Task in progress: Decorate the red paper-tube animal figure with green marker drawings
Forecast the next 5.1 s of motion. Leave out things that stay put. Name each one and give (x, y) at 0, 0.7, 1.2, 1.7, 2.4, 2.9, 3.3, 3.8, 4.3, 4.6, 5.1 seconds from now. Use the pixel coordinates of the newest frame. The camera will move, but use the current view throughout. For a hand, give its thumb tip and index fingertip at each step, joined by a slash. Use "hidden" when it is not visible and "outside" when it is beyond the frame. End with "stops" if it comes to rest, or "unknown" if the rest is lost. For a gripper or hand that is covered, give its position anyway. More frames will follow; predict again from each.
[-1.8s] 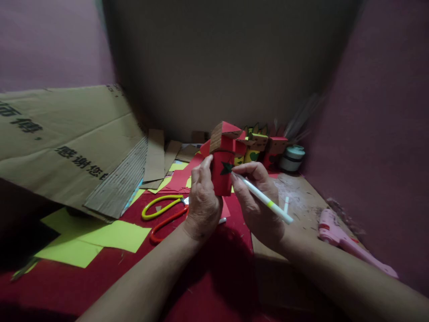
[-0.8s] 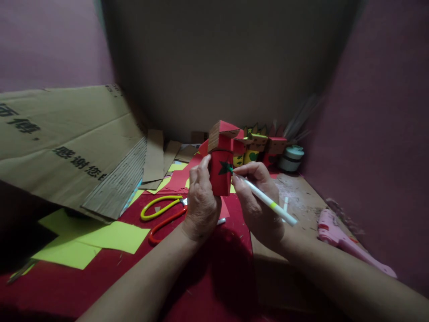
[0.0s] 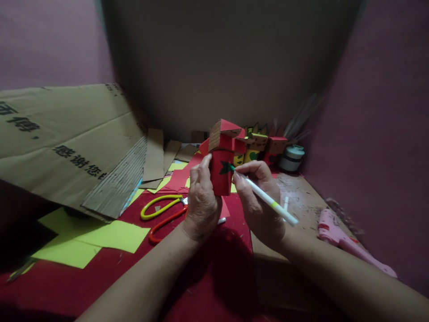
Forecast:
white marker with green tip: (263, 195) (263, 197) (263, 197) (263, 196) (266, 195) (265, 195) (263, 195) (265, 194) (268, 195) (270, 197) (280, 195)
right hand: (235, 177)/(237, 175) (232, 178)/(235, 175) (232, 178)/(235, 176) (233, 179)/(236, 175) (236, 176)/(237, 174) (235, 176)/(236, 174) (234, 177)/(236, 174) (235, 177)/(237, 175) (237, 176)/(239, 175) (238, 176)/(239, 175) (245, 173)/(245, 172)

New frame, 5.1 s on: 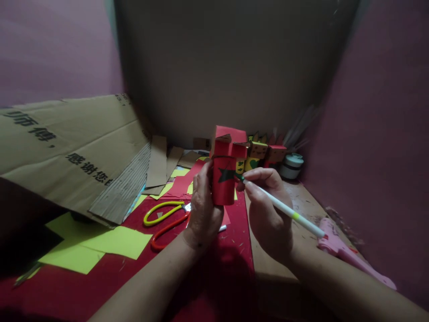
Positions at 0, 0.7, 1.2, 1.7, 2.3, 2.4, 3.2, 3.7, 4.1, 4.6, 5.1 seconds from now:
red paper-tube animal figure with green star: (226, 166) (228, 173) (251, 202) (266, 195) (267, 197) (267, 198) (245, 219) (245, 218) (245, 218) (237, 204) (238, 206)
white marker with green tip: (280, 205) (299, 205) (326, 216) (334, 219) (333, 212) (334, 211) (336, 260) (329, 272) (325, 272) (299, 254) (290, 255)
left hand: (221, 187)/(216, 161) (236, 195)/(228, 168) (263, 226)/(244, 195) (238, 200)/(234, 171) (259, 198)/(270, 176) (258, 199)/(268, 174) (249, 213)/(242, 172) (248, 213)/(241, 173) (248, 212)/(244, 174) (239, 195)/(237, 166) (242, 201)/(238, 168)
right hand: (246, 183)/(247, 182) (262, 185)/(261, 179) (296, 196)/(294, 194) (305, 200)/(303, 200) (307, 199)/(301, 197) (308, 199)/(301, 196) (274, 225)/(279, 229) (266, 231)/(271, 232) (265, 231)/(270, 232) (252, 224)/(255, 220) (250, 226)/(252, 222)

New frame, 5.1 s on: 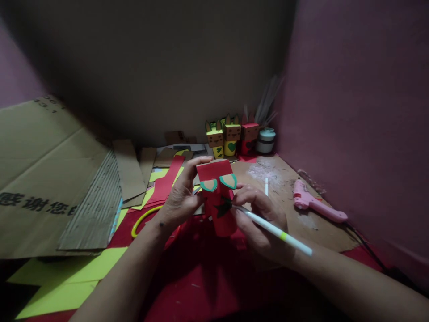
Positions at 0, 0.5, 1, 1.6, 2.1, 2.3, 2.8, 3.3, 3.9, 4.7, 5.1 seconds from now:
white marker with green tip: (269, 227) (270, 230) (270, 234) (271, 233) (271, 234) (271, 236) (271, 237) (272, 239) (271, 242) stops
right hand: (234, 211)/(234, 209) (235, 215)/(236, 214) (235, 217)/(236, 221) (237, 215)/(237, 218) (237, 216)/(237, 220) (237, 219)/(237, 225) stops

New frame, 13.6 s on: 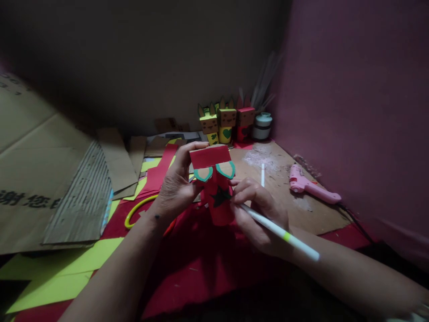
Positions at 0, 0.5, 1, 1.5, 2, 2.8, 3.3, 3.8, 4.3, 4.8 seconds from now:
red paper-tube animal figure with green star: (217, 185) (217, 185) (217, 185) (217, 184) (217, 185) (214, 184) (204, 182) (205, 183) (206, 184) (208, 185)
white marker with green tip: (273, 227) (273, 229) (271, 227) (270, 229) (273, 230) (286, 221) (278, 212) (282, 229) (282, 232) (253, 239)
left hand: (225, 181)/(209, 148) (224, 179)/(209, 148) (224, 180)/(210, 148) (224, 179)/(210, 147) (226, 181)/(211, 148) (224, 178)/(205, 145) (216, 167)/(211, 154) unknown
right hand: (234, 207)/(235, 210) (234, 208)/(235, 212) (235, 207)/(234, 209) (233, 209)/(233, 210) (234, 208)/(234, 209) (244, 202)/(245, 200) (247, 189)/(244, 187) (243, 207)/(239, 199) (241, 215)/(238, 210) (223, 230)/(226, 212)

